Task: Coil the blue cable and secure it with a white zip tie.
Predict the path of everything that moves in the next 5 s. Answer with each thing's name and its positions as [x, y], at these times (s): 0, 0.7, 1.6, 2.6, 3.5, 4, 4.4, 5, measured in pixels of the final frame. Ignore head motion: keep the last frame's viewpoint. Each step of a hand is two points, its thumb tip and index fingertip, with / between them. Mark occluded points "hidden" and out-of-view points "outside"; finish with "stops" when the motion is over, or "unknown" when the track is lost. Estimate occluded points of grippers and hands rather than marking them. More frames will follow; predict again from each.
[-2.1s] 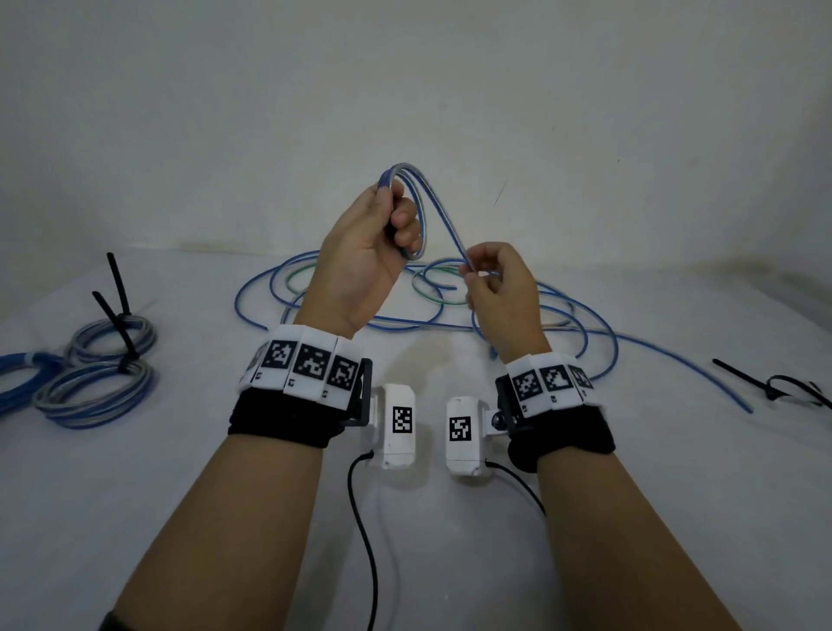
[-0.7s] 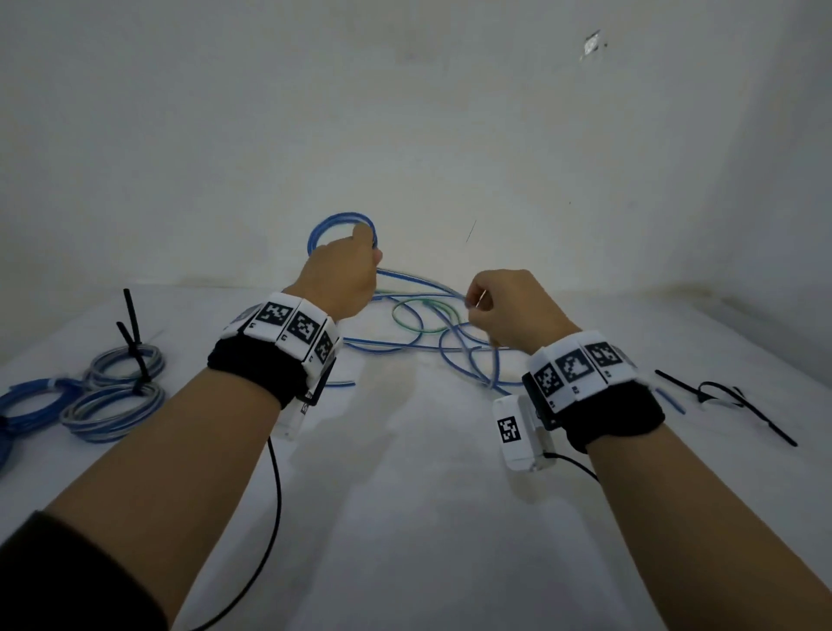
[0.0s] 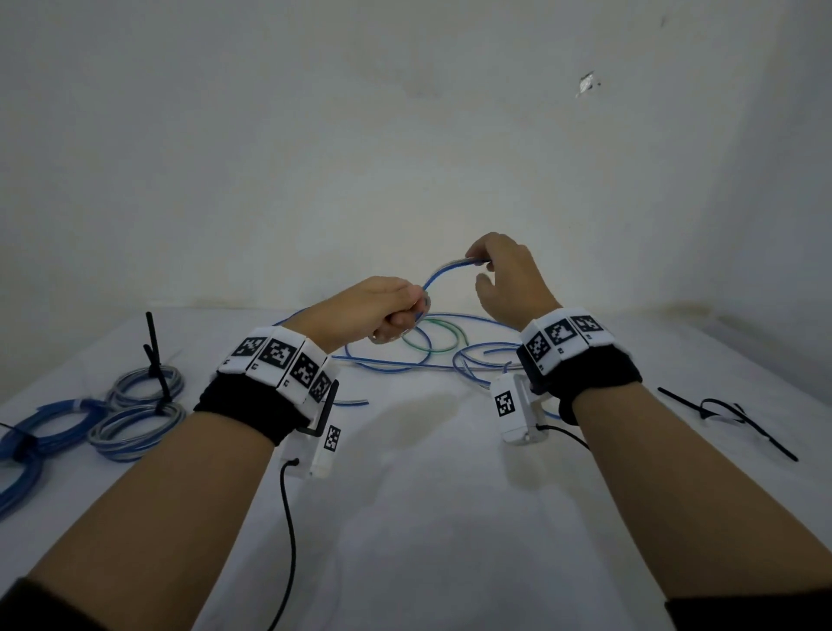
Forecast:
blue cable: [416, 302] [394, 286] [397, 284] [385, 250] [362, 260] [409, 339] [414, 342] [414, 344]
left hand: [418, 285]/[419, 309] [392, 260]/[417, 271] [376, 247]/[394, 267] [357, 219]/[378, 226] [361, 233]/[376, 241] [403, 295]/[419, 328] [417, 292]/[420, 316] [406, 297]/[425, 332]
right hand: [482, 275]/[471, 259] [448, 267]/[434, 277] [473, 304]/[466, 298] [425, 391]/[431, 356] [412, 378]/[395, 377] [466, 262]/[457, 254] [424, 304]/[408, 279] [431, 289]/[415, 285]

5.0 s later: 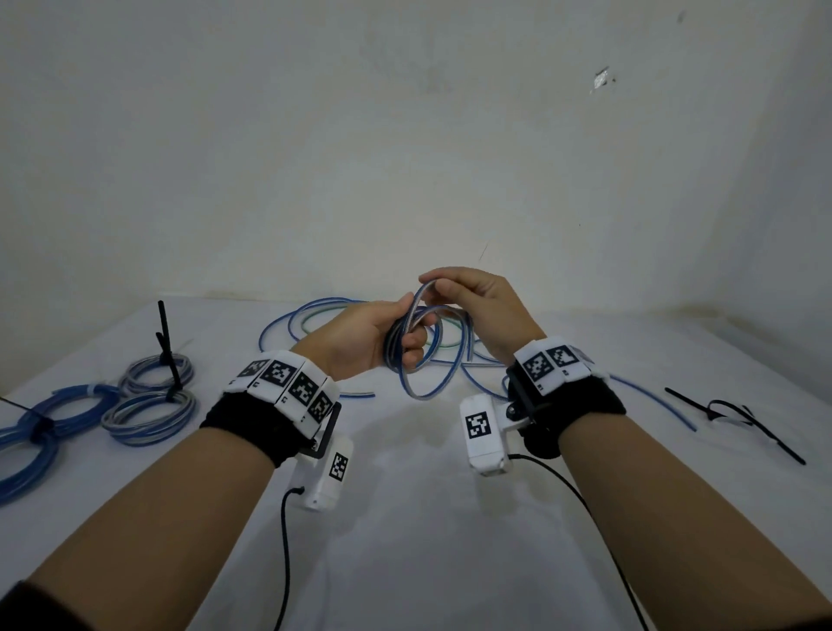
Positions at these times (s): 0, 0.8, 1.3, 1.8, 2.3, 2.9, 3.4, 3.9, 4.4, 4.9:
blue cable: [422, 338] [407, 280] [397, 299] [408, 301] [404, 266] [406, 278] [418, 288] [431, 313] [424, 345] [439, 339]
left hand: [416, 291]/[433, 326] [383, 246]/[393, 256] [406, 276]/[412, 288] [400, 272]/[407, 285] [372, 237]/[382, 250] [376, 249]/[396, 255] [400, 262]/[411, 274] [419, 252]/[421, 295] [412, 258]/[424, 316] [430, 281]/[438, 299]
right hand: [440, 284]/[424, 279] [452, 335]/[433, 330] [415, 316]/[420, 317] [460, 322]/[465, 269] [443, 328]/[447, 312] [427, 325]/[418, 324] [445, 304]/[448, 315] [454, 289]/[444, 266] [436, 299]/[422, 277] [457, 302]/[453, 299]

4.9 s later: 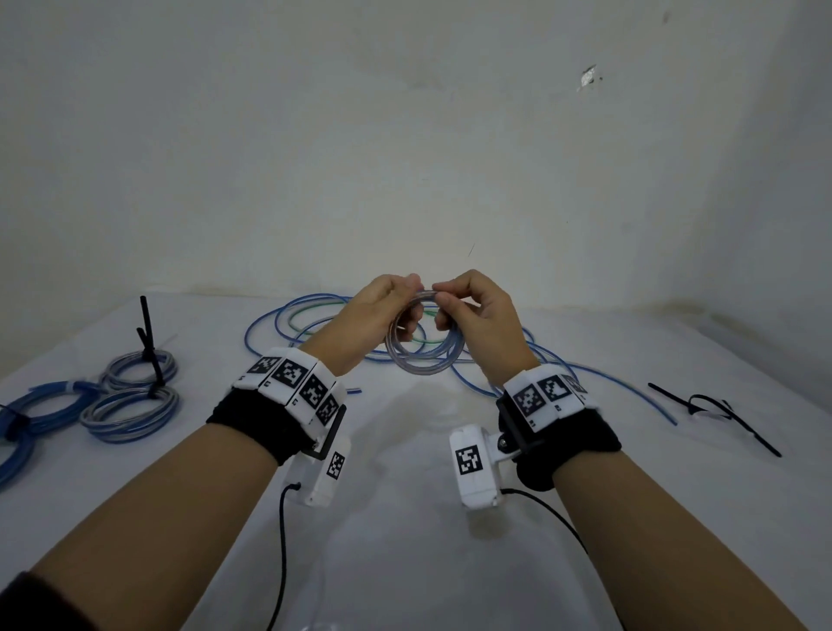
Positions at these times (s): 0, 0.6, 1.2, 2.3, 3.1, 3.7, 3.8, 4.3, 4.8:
blue cable: [424, 334] [486, 334] [623, 353] [646, 335] [523, 316] [433, 317] [429, 317] [421, 333] [414, 333]
white zip tie: hidden hidden hidden [725, 411] [605, 293] [462, 284] [454, 283] [432, 283] [419, 287]
left hand: [415, 277]/[424, 295] [479, 292]/[481, 314] [621, 302]/[632, 330] [626, 298]/[642, 316] [501, 289]/[525, 297] [414, 282]/[432, 298] [408, 275]/[426, 300] [406, 287]/[412, 313] [407, 290]/[414, 291]
right hand: [442, 297]/[438, 295] [508, 299]/[517, 305] [654, 323]/[657, 324] [706, 377]/[706, 379] [565, 305]/[558, 294] [453, 303]/[458, 294] [446, 297]/[450, 296] [428, 294]/[429, 295] [446, 265]/[434, 272]

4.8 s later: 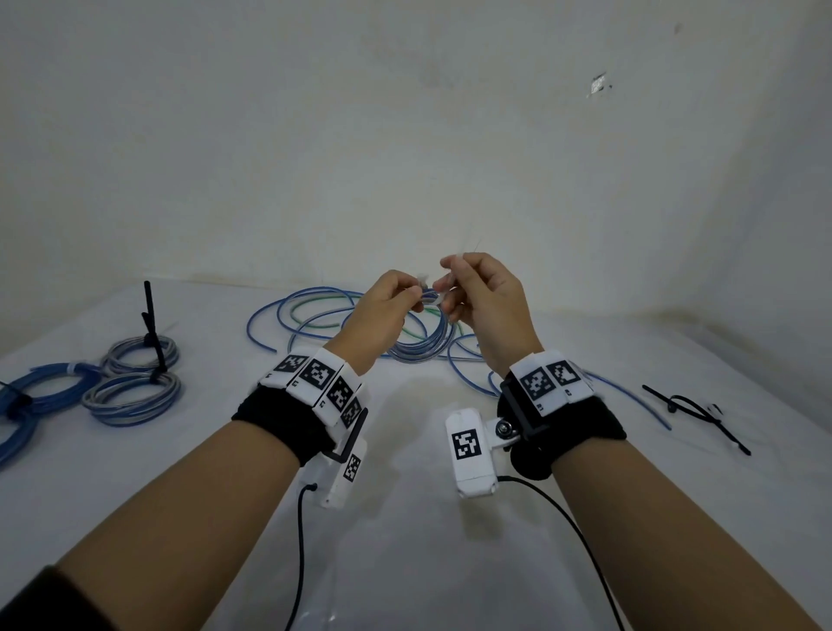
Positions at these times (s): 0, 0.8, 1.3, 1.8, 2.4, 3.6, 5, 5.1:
blue cable: [421, 328] [413, 332] [417, 336] [420, 336] [418, 333] [442, 357] [418, 351] [416, 347]
white zip tie: [428, 282] [423, 285] [433, 290] [434, 292] [434, 297] [452, 308] [435, 309] [430, 305]
left hand: [415, 285]/[421, 287] [413, 271]/[413, 282] [420, 280]/[424, 286] [424, 282]/[426, 286] [424, 288]/[426, 294] [442, 302]/[446, 315] [423, 301]/[420, 304] [421, 297]/[418, 298]
right hand: [455, 262]/[444, 268] [432, 298]/[435, 307] [441, 299]/[437, 308] [443, 298]/[453, 316] [441, 287]/[435, 285] [464, 282]/[464, 286] [433, 297]/[434, 310] [427, 299]/[432, 314]

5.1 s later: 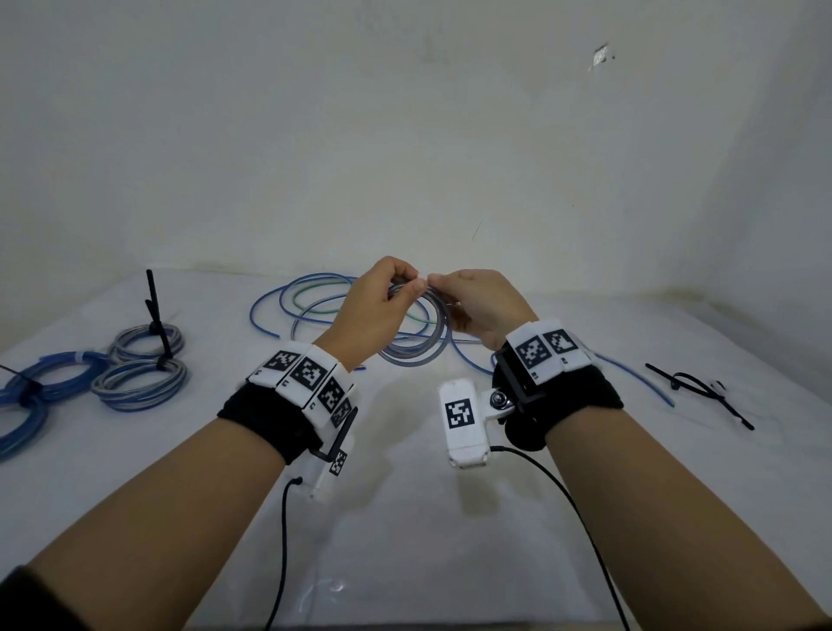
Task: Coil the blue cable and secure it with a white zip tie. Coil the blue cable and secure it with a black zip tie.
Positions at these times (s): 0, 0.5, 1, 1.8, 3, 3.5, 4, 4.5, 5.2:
blue cable: [416, 327] [413, 334] [391, 294] [98, 344] [56, 434] stops
white zip tie: [430, 285] [427, 287] [400, 260] [115, 315] hidden [115, 371] stops
blue cable: [410, 338] [410, 338] [410, 338] [410, 338] [410, 338] [341, 312] [385, 297] [381, 328] [384, 325]
left hand: [420, 278]/[417, 278] [425, 284]/[423, 288] [370, 271]/[391, 250] [109, 334]/[102, 344] [279, 311]/[278, 319] [328, 311]/[326, 319] [384, 246]/[395, 253] [357, 228]/[376, 252] [373, 284]/[383, 296]
right hand: [427, 279]/[432, 295] [423, 277]/[424, 287] [407, 257]/[402, 279] [153, 316]/[148, 328] [349, 365]/[353, 352] [352, 312]/[355, 317] [386, 292]/[367, 295] [404, 358]/[405, 360] [411, 308]/[420, 316]

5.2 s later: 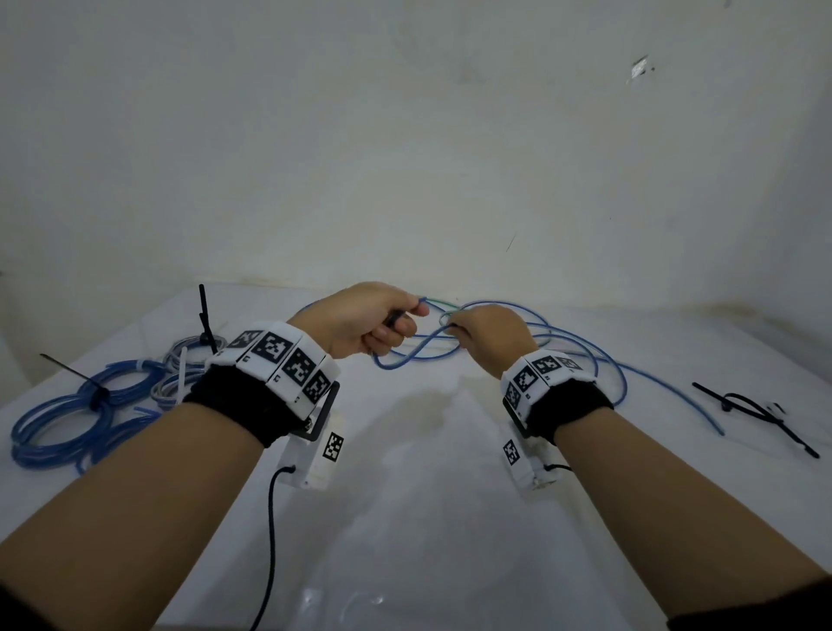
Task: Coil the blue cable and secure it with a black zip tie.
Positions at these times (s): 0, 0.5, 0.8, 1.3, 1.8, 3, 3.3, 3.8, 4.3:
blue cable: [422, 341] [384, 316] [380, 306] [385, 285] [398, 278] [384, 313] [389, 300] [414, 282] [420, 280]
left hand: [412, 301]/[422, 312] [348, 307]/[351, 318] [351, 288]/[358, 299] [346, 256]/[373, 256] [379, 263]/[407, 263] [343, 229]/[370, 244] [333, 217]/[357, 242] [326, 200]/[348, 221] [352, 260]/[361, 279]
right hand: [448, 324]/[455, 331] [409, 315]/[402, 328] [402, 314]/[401, 319] [406, 314]/[396, 329] [420, 305]/[421, 314] [405, 325]/[397, 361] [418, 305]/[417, 325] [470, 286]/[472, 290] [486, 209]/[482, 195]

